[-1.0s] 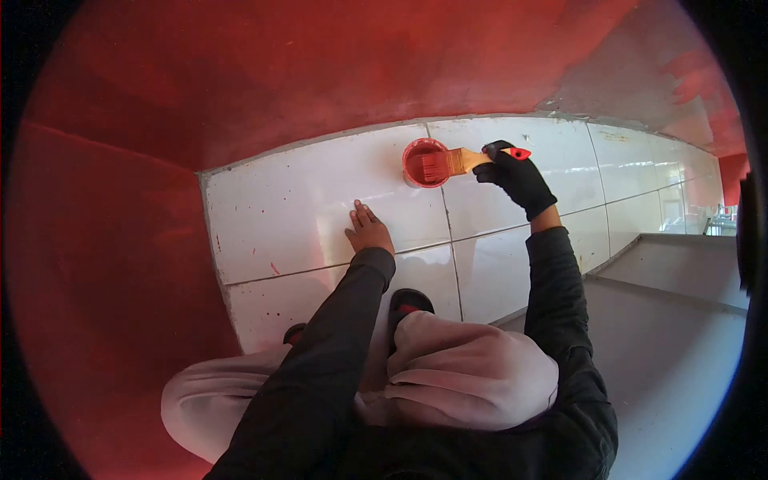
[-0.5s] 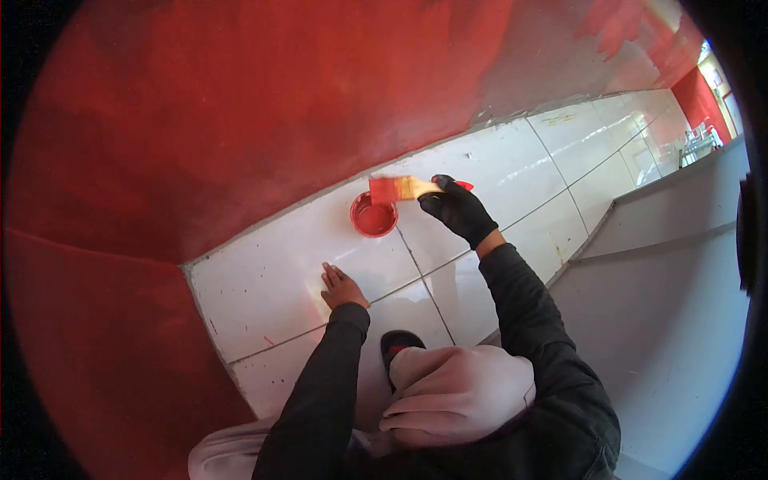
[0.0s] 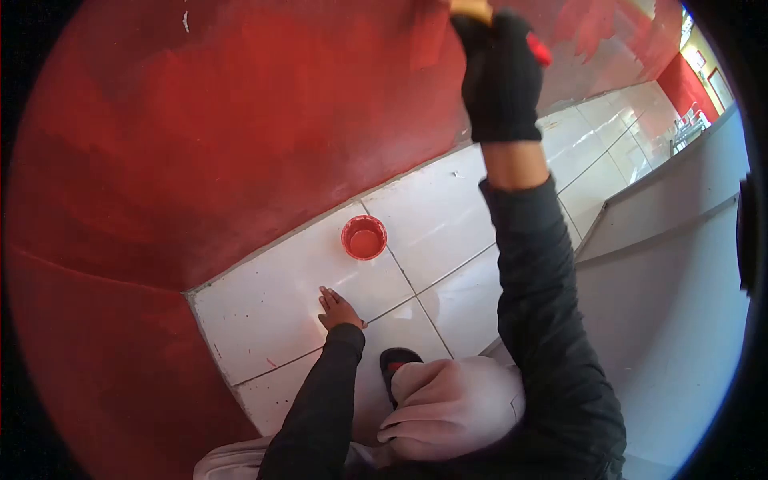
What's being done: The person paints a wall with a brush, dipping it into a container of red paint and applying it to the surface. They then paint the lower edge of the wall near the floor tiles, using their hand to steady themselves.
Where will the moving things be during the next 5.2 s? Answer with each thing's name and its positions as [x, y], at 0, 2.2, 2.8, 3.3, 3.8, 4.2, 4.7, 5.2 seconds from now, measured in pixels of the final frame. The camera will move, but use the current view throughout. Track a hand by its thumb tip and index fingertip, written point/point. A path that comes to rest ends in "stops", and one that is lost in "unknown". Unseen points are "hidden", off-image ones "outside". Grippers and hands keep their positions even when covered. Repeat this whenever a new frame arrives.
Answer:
wooden paintbrush with red-tipped handle: [482, 16] [448, 22] [467, 64] outside [476, 1] [426, 109] outside [412, 184]
right hand: [467, 26]/[485, 29] [477, 26]/[458, 27] [476, 71]/[468, 71] outside [467, 9]/[471, 10] [447, 113]/[440, 113] outside [422, 183]/[420, 176]

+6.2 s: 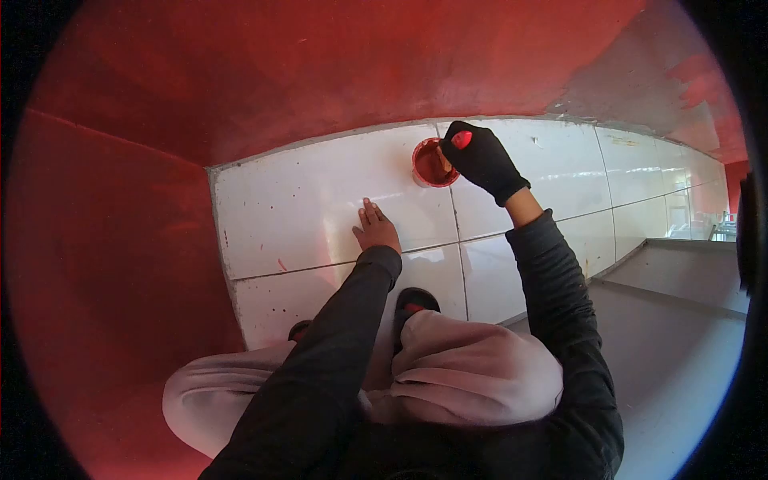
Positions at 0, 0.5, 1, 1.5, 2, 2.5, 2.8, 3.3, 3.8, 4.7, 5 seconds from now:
wooden paintbrush with red-tipped handle: [450, 152] [480, 151] [484, 163] [486, 167] [492, 156] hidden hidden hidden hidden hidden hidden
left hand: [387, 239]/[371, 204] [380, 225]/[372, 205] [379, 226]/[370, 208] [397, 256]/[370, 205] stops
right hand: [446, 146]/[453, 145] [493, 138]/[491, 143] [500, 160]/[490, 157] [502, 163]/[490, 163] [510, 158]/[497, 154] unknown

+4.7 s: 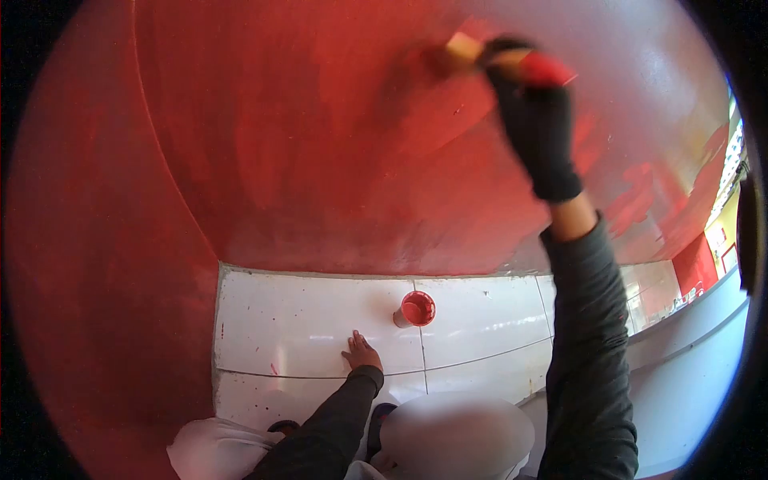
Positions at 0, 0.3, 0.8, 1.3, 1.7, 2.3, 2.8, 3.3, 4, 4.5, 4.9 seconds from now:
wooden paintbrush with red-tipped handle: [492, 56] [405, 137] [467, 53] [456, 130] outside [428, 193] [373, 196] [437, 199] [520, 166] [552, 149] [488, 218]
right hand: [491, 73]/[492, 57] [418, 156]/[405, 143] [472, 71]/[469, 52] [477, 124]/[466, 112] [519, 3]/outside [440, 208]/[429, 195] [378, 221]/[378, 207] [450, 210]/[441, 202] [523, 180]/[516, 170] [554, 165]/[551, 153] [497, 228]/[491, 220]

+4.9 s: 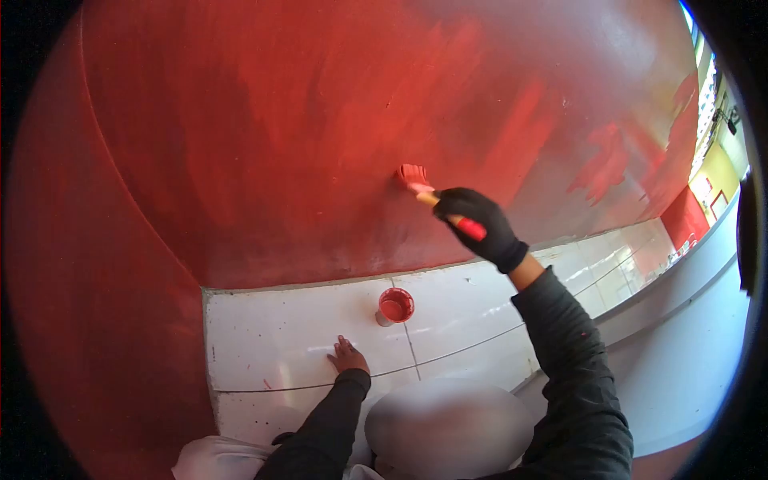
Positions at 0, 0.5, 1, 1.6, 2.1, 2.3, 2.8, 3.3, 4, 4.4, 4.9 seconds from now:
wooden paintbrush with red-tipped handle: [439, 204] [434, 200] [500, 134] [508, 148] [509, 150] [513, 141] [597, 113] [615, 75] [522, 7] outside [450, 229]
left hand: [351, 352]/[343, 340] [365, 377]/[344, 340] unknown
right hand: [451, 213]/[442, 205] [441, 217]/[434, 206] [498, 149]/[503, 138] [505, 163]/[509, 153] [513, 163]/[513, 153] [514, 161]/[513, 148] [584, 91]/[588, 85] [603, 75]/[607, 67] [524, 18]/[524, 0] outside [452, 227]/[450, 223]

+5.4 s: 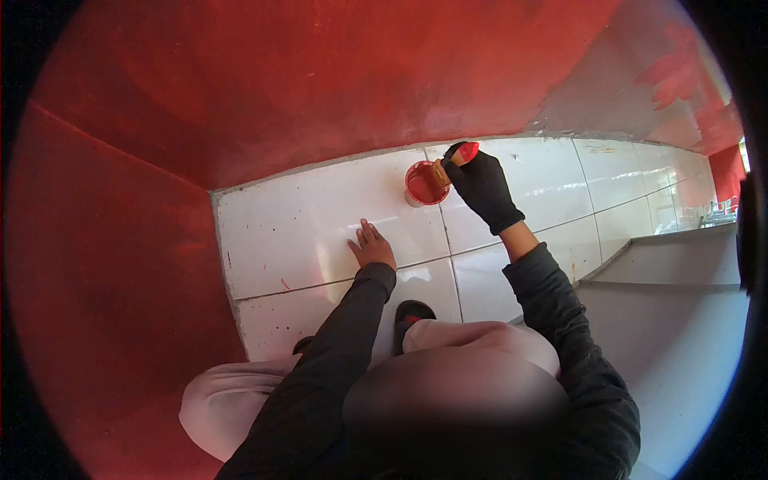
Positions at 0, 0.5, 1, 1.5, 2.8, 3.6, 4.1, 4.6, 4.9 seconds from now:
wooden paintbrush with red-tipped handle: [450, 166] [447, 170] [447, 170] [453, 168] [581, 76] [571, 76] [571, 51] hidden [533, 87]
right hand: [449, 164]/[452, 160] [443, 166]/[444, 167] [443, 165]/[445, 166] [452, 164]/[452, 165] [594, 86]/[591, 80] [586, 70]/[579, 64] [594, 60]/[580, 52] unknown

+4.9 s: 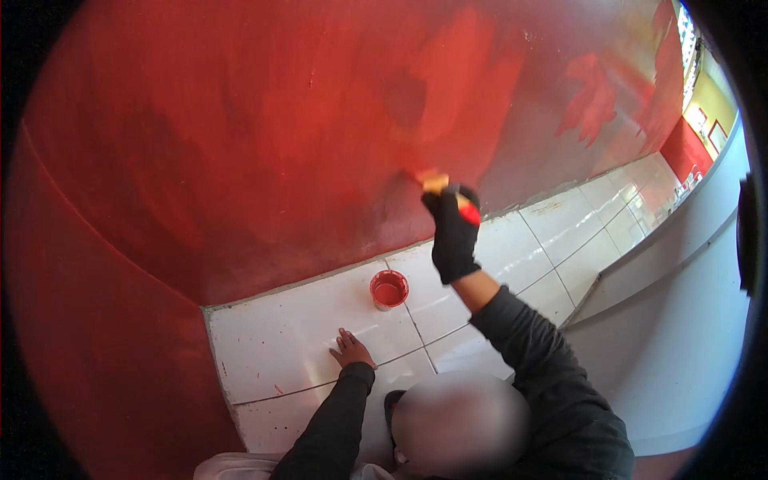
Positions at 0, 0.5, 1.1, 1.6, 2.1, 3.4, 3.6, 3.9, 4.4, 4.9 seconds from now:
wooden paintbrush with red-tipped handle: [445, 192] [441, 146] [424, 199] [429, 118] [431, 106] [432, 164] [483, 105] [441, 202] [446, 229] [437, 144]
right hand: [453, 180]/[451, 176] [458, 132]/[457, 129] [429, 190]/[430, 186] [428, 132]/[435, 128] [438, 135]/[426, 117] [446, 171]/[433, 158] [474, 129]/[467, 111] [448, 203]/[435, 191] [454, 223]/[442, 212] [449, 163]/[436, 145]

